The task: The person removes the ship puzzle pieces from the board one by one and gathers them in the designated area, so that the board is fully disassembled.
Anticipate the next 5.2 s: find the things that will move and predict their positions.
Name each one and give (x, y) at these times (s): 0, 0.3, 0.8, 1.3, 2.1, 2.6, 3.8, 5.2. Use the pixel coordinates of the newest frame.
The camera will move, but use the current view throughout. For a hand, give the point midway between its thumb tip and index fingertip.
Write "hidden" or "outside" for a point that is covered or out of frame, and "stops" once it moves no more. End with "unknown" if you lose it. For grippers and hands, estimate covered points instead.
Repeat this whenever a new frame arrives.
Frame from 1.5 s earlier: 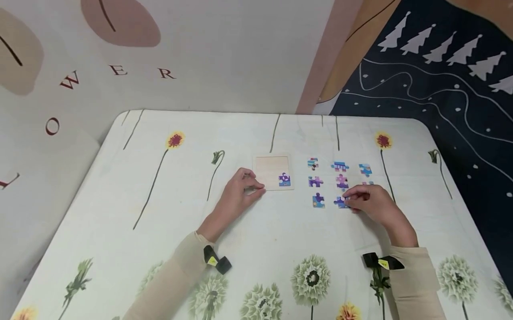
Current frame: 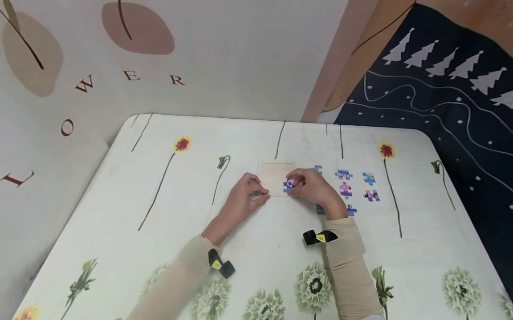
purple and blue corner puzzle piece: (289, 186) (288, 185) (289, 186) (289, 185) (289, 186) (289, 186) (368, 200) (377, 213)
right hand: (280, 185) (281, 186) (281, 186) (282, 183) (284, 181) (284, 181) (364, 195) (373, 209)

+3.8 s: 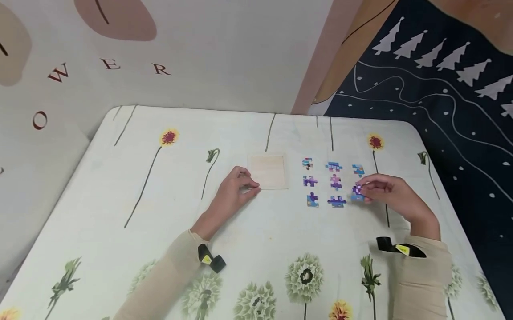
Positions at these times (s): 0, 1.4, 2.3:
purple and blue corner puzzle piece: (358, 193) (366, 205) (366, 205)
right hand: (354, 187) (362, 201) (361, 201)

